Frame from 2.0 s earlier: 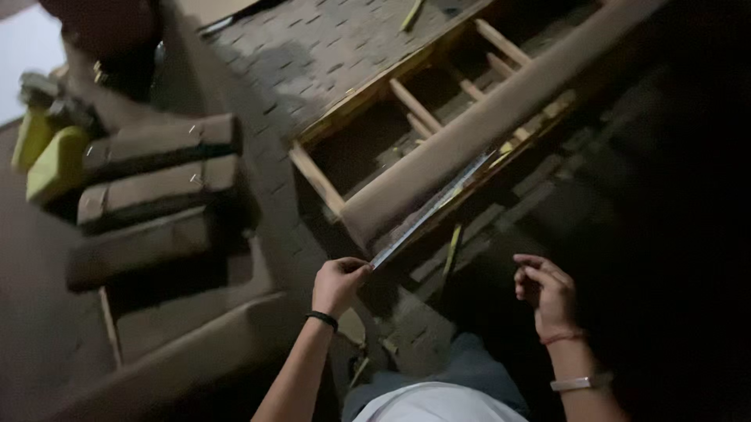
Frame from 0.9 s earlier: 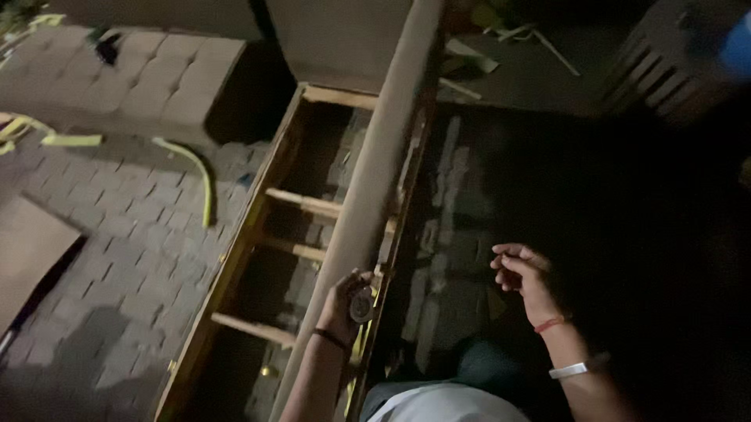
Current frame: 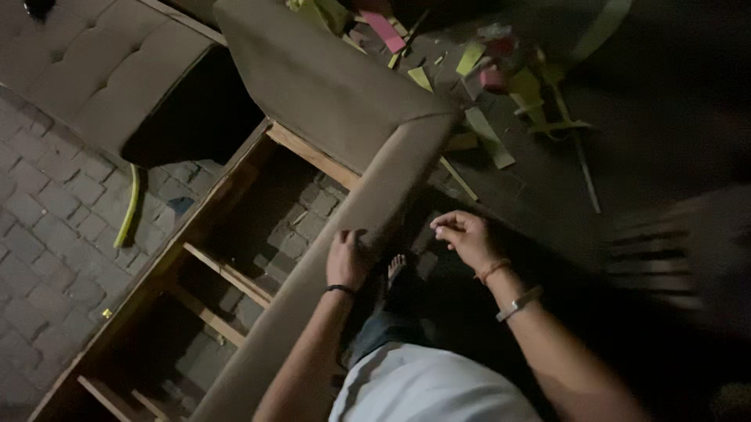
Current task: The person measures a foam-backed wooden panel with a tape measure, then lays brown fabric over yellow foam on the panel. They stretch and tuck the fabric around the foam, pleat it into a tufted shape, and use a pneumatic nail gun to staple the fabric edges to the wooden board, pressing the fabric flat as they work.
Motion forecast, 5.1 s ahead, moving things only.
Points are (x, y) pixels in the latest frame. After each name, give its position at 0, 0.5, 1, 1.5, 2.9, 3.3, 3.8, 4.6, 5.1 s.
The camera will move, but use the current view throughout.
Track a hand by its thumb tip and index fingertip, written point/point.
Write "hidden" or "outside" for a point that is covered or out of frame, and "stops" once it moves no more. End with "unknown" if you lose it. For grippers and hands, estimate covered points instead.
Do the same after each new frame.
blue tape measure: (366, 247) (415, 131) (373, 139) (379, 151) hidden hidden hidden hidden hidden
left hand: (367, 252)/(363, 229) (418, 136)/(414, 122) (388, 153)/(350, 147) (385, 156)/(360, 137) outside outside outside outside outside
right hand: (438, 228)/(433, 225) (440, 109)/(437, 108) (378, 107)/(374, 106) (374, 127)/(368, 130) outside outside outside outside outside

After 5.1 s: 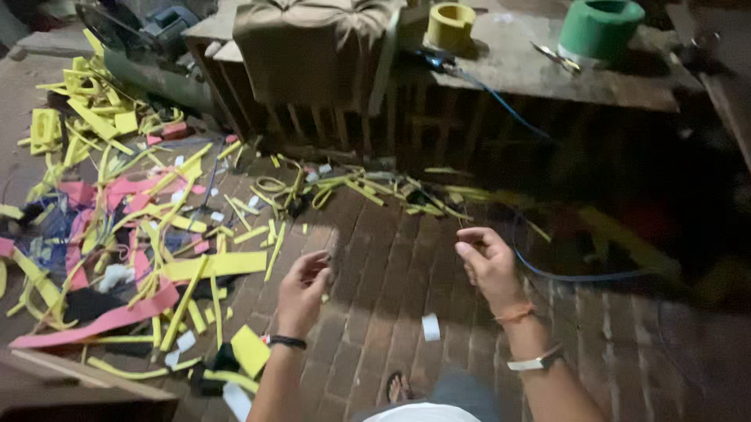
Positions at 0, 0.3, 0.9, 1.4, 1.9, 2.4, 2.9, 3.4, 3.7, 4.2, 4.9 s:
brown tufted fabric with grey-green backing: (315, 41) (315, 41) (315, 41) (315, 41) (315, 41) (315, 41) (324, 58) (331, 36) (336, 40) (339, 45) (350, 43)
left hand: (327, 270)/(324, 255) (345, 163)/(343, 148) (317, 55)/(316, 48) (349, 34)/(350, 32) (342, 28)/(343, 26) (315, 26)/(316, 21) (324, 26)/(325, 20) (285, 17)/(294, 16) (313, 18)/(318, 20) (324, 27)/(330, 28) (335, 26)/(340, 28)
right hand: (461, 247)/(460, 240) (430, 146)/(430, 142) (383, 48)/(385, 46) (435, 66)/(438, 64) (370, 8)/(372, 7) (344, 10)/(345, 12) outside (324, 39)/(323, 45) (325, 23)/(328, 28) (331, 28)/(335, 33) (349, 25)/(358, 27)

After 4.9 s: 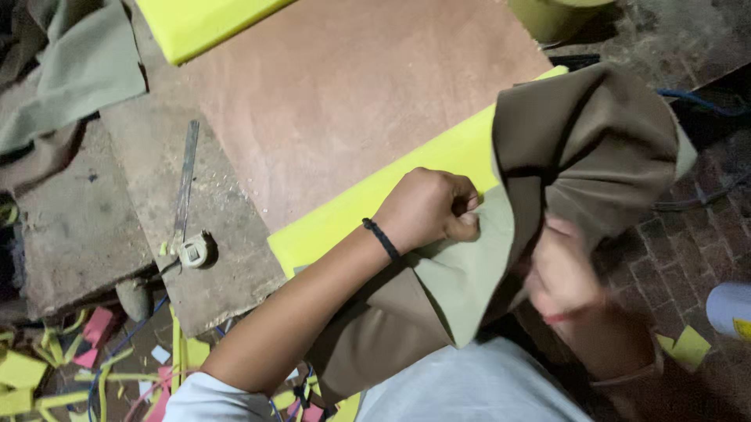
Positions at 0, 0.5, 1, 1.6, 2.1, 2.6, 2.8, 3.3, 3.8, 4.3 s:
brown tufted fabric with grey-green backing: (510, 229) (475, 245) (470, 249) (455, 254) (452, 262) (437, 262) (443, 263) (453, 284) (462, 293) (452, 331)
blue pneumatic nail gun: (575, 62) (575, 62) (575, 62) (575, 62) (575, 62) (575, 62) (575, 62) (535, 102) (686, 112) (549, 267)
left hand: (465, 219)/(465, 205) (437, 184)/(437, 174) (419, 181)/(423, 162) (406, 181)/(415, 164) (404, 166)/(413, 154) (413, 191)/(413, 175) (407, 208)/(409, 189) (390, 226)/(400, 211) (419, 217)/(432, 205) (454, 233)/(467, 220)
right hand: (518, 215)/(512, 188) (525, 275)/(527, 265) (410, 201)/(441, 168) (421, 183)/(428, 180) (430, 184)/(435, 183) (417, 184)/(424, 184) (429, 213)/(436, 203) (532, 131)/(535, 102) (610, 205)/(638, 176) (538, 309)/(561, 314)

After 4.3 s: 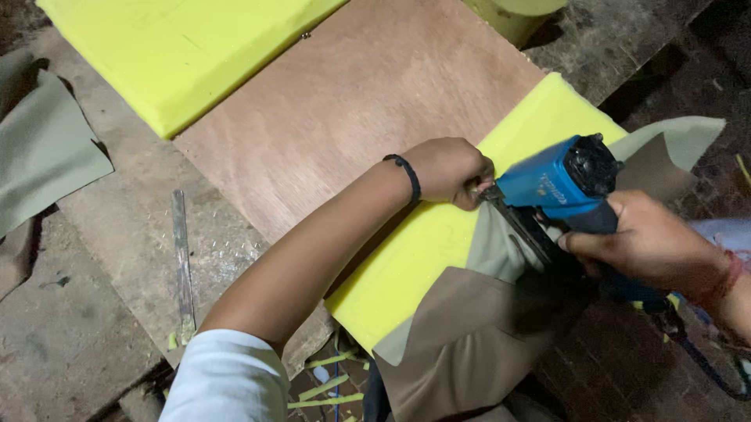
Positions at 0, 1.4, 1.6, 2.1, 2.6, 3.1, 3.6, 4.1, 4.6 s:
brown tufted fabric with grey-green backing: (493, 293) (480, 283) (478, 274) (485, 298) (472, 306) (468, 258) (494, 177) (446, 174) (406, 173)
blue pneumatic nail gun: (569, 205) (547, 201) (566, 192) (534, 202) (521, 200) (581, 150) (505, 7) (306, 7) (356, 2)
left hand: (471, 203)/(479, 189) (453, 268)/(454, 262) (457, 248)/(458, 200) (469, 282)/(461, 241) (460, 281)/(454, 266) (427, 247)/(427, 197) (419, 191)/(398, 161) (424, 229)/(346, 183) (231, 159)/(227, 152)
right hand: (565, 248)/(584, 246) (548, 245)/(549, 240) (560, 227)/(575, 234) (531, 246)/(558, 258) (524, 247)/(525, 242) (568, 201)/(591, 211) (528, 40)/(511, 1) (333, 45)/(283, 9) (461, 54)/(426, 55)

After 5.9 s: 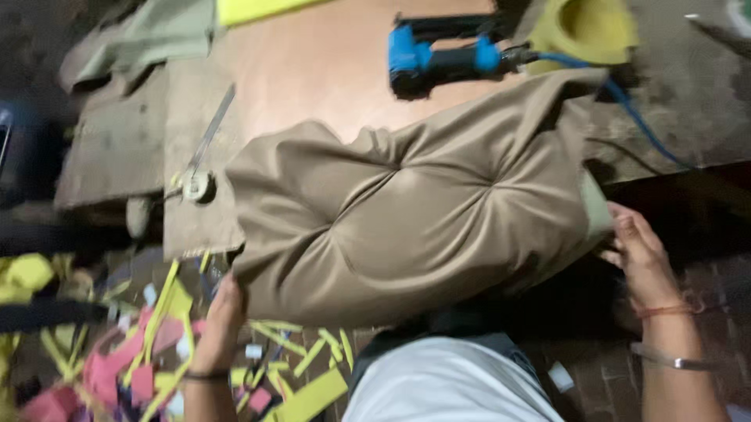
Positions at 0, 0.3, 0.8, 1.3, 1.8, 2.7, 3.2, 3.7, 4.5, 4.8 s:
brown tufted fabric with grey-green backing: (411, 211) (422, 192) (422, 192) (422, 192) (422, 192) (422, 192) (422, 192) (383, 217) (431, 308) (408, 177)
left hand: (238, 280)/(241, 270) (276, 226)/(248, 203) (535, 143)/(496, 106) (519, 138)/(482, 107) (440, 107)/(394, 98) (432, 143)/(393, 132) (410, 162)/(381, 141) (377, 297)/(387, 279) (365, 373)/(342, 351) (663, 83)/(640, 62)
right hand: (623, 213)/(606, 204) (629, 144)/(629, 136) (547, 54)/(539, 51) (527, 56)/(525, 52) outside (334, 28)/(332, 27) (403, 162)/(397, 164) (380, 231)/(376, 233) (355, 236)/(352, 239) (358, 211)/(353, 214)

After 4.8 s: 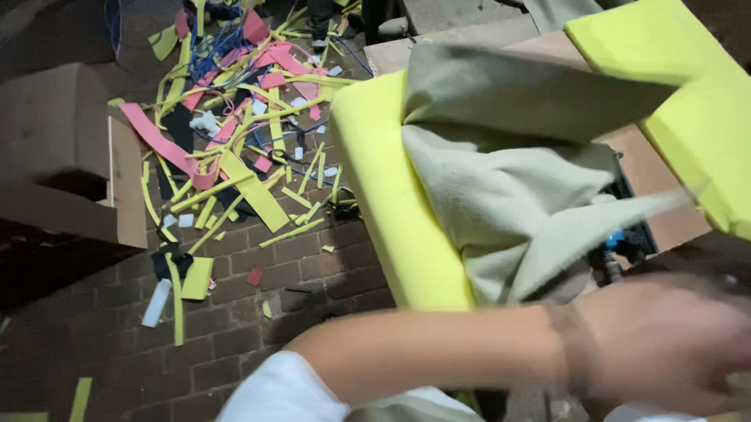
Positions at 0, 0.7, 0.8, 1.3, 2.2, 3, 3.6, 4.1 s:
brown tufted fabric with grey-green backing: (516, 176) (521, 204) (523, 207) (524, 216) (496, 250) (476, 269) (483, 284) (481, 271)
left hand: (716, 401)/(734, 374) (450, 190)/(451, 179) (452, 194)/(451, 184) (448, 197)/(446, 192) (399, 263)/(402, 257) (360, 251)/(385, 279) (375, 263)/(387, 278) (379, 260)/(381, 267)
right hand: (461, 186)/(457, 184) (476, 208)/(471, 204) (478, 209)/(472, 205) (548, 258)/(543, 249) (412, 278)/(400, 285) (385, 286)/(373, 280) (379, 290)/(375, 286) (398, 363)/(399, 362)

